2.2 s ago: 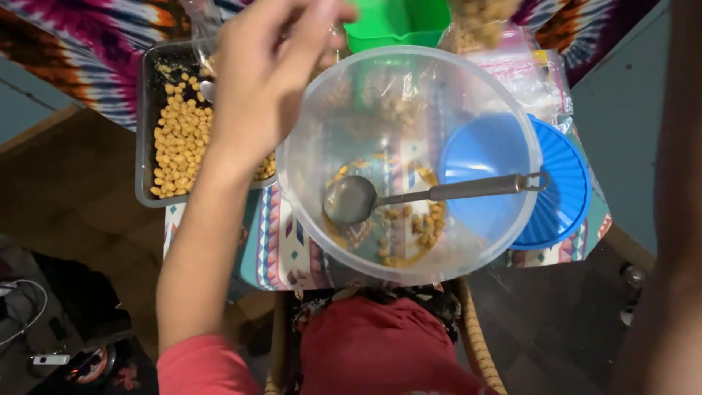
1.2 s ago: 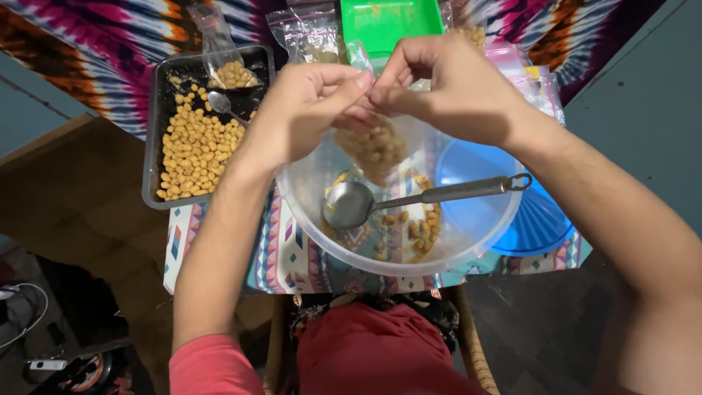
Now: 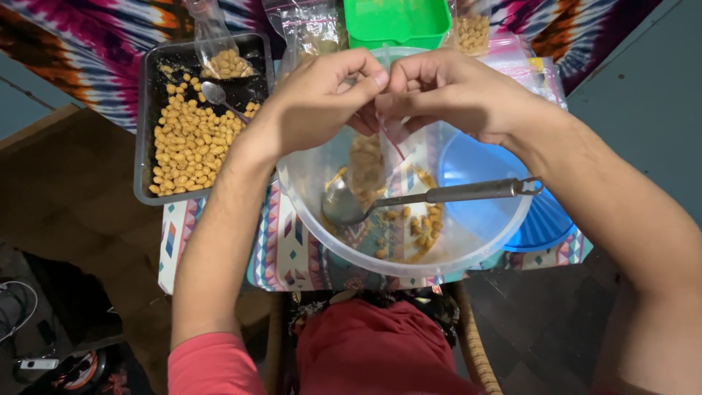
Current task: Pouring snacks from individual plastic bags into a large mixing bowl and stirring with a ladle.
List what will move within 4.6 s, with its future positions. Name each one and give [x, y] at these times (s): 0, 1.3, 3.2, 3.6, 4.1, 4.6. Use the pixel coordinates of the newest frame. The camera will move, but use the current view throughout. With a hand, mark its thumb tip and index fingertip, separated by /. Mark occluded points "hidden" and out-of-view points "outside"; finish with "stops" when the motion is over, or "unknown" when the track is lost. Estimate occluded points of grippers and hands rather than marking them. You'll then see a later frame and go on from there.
clear zip bag with pink seal: [371, 154] [385, 98] outside [350, 25] [387, 105] [377, 110]
left hand: [388, 76]/[386, 104] [361, 58]/[357, 62] outside outside [366, 79]/[378, 69] [346, 54]/[353, 30]
right hand: [383, 107]/[398, 115] [376, 61]/[386, 87] outside [422, 117]/[439, 129] [386, 115]/[380, 79] [444, 147]/[415, 119]

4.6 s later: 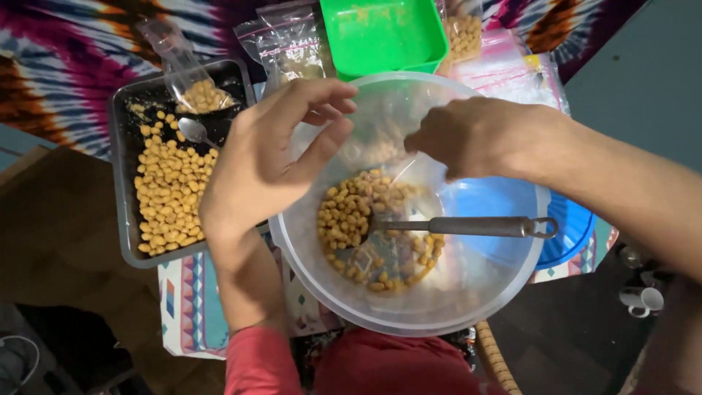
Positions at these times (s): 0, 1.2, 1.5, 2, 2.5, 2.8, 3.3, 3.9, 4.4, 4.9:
clear zip bag with pink seal: [378, 159] [306, 65] [317, 63] [327, 73] [313, 73] [328, 74] [327, 71] [395, 152] [383, 145] [403, 152]
round blue lid: [518, 206] [518, 206] [519, 197] [538, 198] outside [582, 228] [532, 241] [528, 246] stops
left hand: [345, 126]/[349, 95] [343, 105]/[325, 74] [331, 86]/[321, 60] [327, 89]/[308, 63] [304, 85]/[292, 61] [319, 92]/[300, 66] [324, 92]/[309, 64] [357, 160]/[357, 103] [367, 148]/[349, 78] [336, 111]/[361, 102]
right hand: [452, 182]/[416, 149] [625, 45]/[609, 55] [573, 178]/[588, 182] [631, 182]/[634, 182] outside [673, 193]/[667, 189] [567, 178]/[565, 177] [460, 166]/[487, 69] [437, 87]/[454, 81] [453, 105]/[464, 54]

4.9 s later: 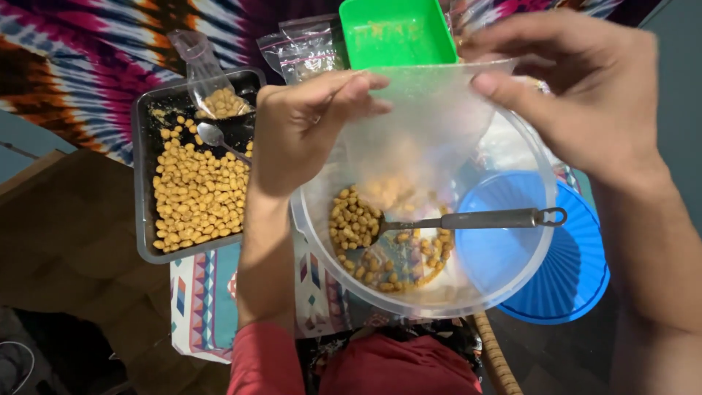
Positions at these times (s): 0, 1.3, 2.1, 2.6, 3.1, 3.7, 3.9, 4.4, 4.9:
clear zip bag with pink seal: [417, 132] [440, 66] [425, 136] [418, 126] [404, 115] [544, 73] [604, 99] [521, 130] [521, 130]
left hand: [359, 88]/[379, 86] [355, 95]/[309, 43] [373, 118]/[378, 101] [363, 91]/[354, 67] [354, 82]/[353, 70] [370, 101]/[367, 41] [379, 89]/[380, 52] [358, 94]/[362, 59] [322, 63]/[342, 83]
right hand: [463, 89]/[473, 42] [524, 93]/[548, 61] [420, 126]/[422, 79] [473, 66]/[455, 65] [461, 70]/[458, 68] [590, 27]/[581, 68] [609, 42]/[610, 66] [571, 104]/[575, 106] [602, 237]/[614, 243]

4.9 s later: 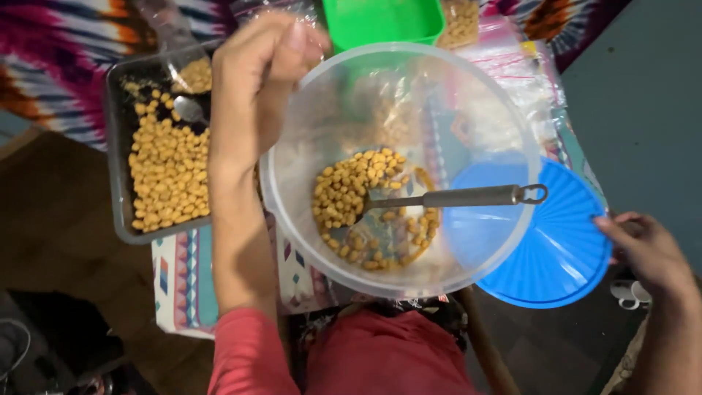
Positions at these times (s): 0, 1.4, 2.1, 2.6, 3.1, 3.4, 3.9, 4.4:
round blue lid: [529, 230] hidden hidden [278, 97] [118, 162] [162, 179] [178, 181] [187, 182]
black tray of snacks: [175, 143] [186, 133] [192, 116] stops
left hand: [297, 32]/[324, 55] [111, 131]/[121, 125] [79, 101]/[54, 94] [98, 110]/[132, 58] [5, 206]/[11, 182] [56, 204]/[64, 179] [101, 210]/[95, 198] [255, 95]/[223, 74]

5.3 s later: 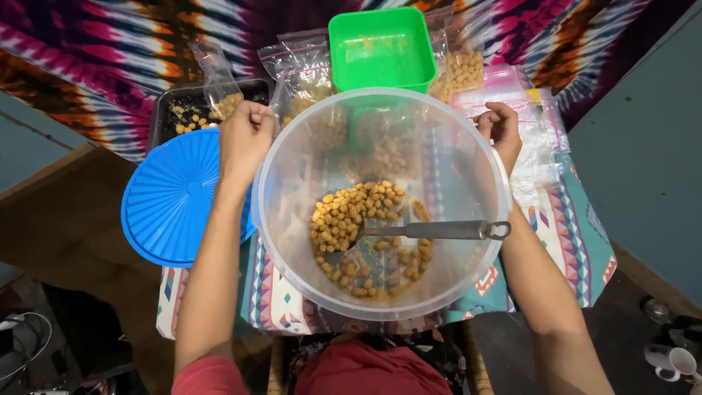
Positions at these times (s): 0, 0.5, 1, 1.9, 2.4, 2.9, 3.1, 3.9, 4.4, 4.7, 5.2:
clear zip bag of snacks: [287, 115] [286, 109] [280, 115] [255, 86] [356, 142] [376, 194] [382, 191] [392, 202] [392, 201] [394, 201] [406, 207]
left hand: [270, 116]/[270, 117] [272, 106]/[274, 109] [265, 95]/[268, 100] [198, 4]/outside [314, 60]/[320, 75] [384, 171]/[391, 167] [378, 170]/[404, 155] [388, 150]/[390, 162] [394, 138]/[383, 162] [397, 149]/[400, 160] [405, 156]/[407, 171]
right hand: [487, 117]/[488, 107] [486, 118]/[487, 108] [486, 121]/[487, 110] [537, 76]/[538, 68] [467, 109]/[426, 88] [421, 183]/[407, 176] [429, 167]/[421, 166] [420, 176]/[419, 170] [420, 175]/[422, 169] [419, 177]/[426, 174] [423, 187]/[433, 187]

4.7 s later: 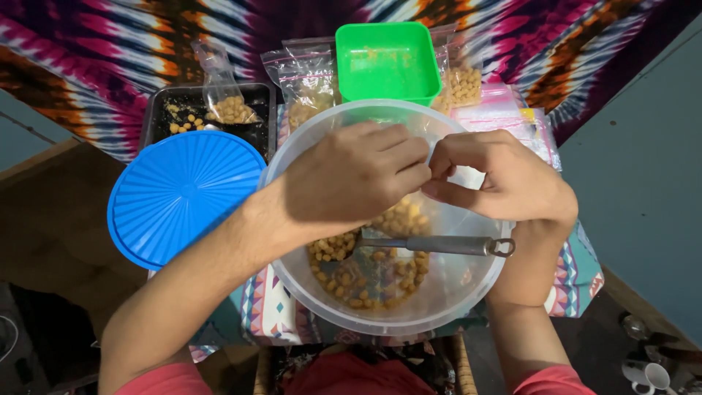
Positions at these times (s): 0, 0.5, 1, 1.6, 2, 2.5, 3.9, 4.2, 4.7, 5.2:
clear zip bag of snacks: [399, 212] [413, 218] [415, 212] [433, 222] [433, 228] [414, 214] [383, 204] [383, 210] [382, 172] [370, 125]
left hand: [412, 160]/[414, 171] [420, 167]/[422, 183] [414, 157]/[414, 173] [447, 186]/[426, 200] [449, 207]/[423, 213] [397, 165]/[415, 181] [379, 151]/[377, 163] [376, 161]/[376, 178] [374, 186]/[349, 169] [348, 212]/[355, 75]
right hand: [429, 189]/[437, 186] [434, 198]/[443, 199] [439, 182]/[447, 196] [439, 197]/[444, 202] [448, 184]/[466, 199] [433, 182]/[444, 195] [403, 167]/[410, 200] [401, 159]/[417, 187] [451, 124]/[447, 155] [428, 24]/[434, 77]

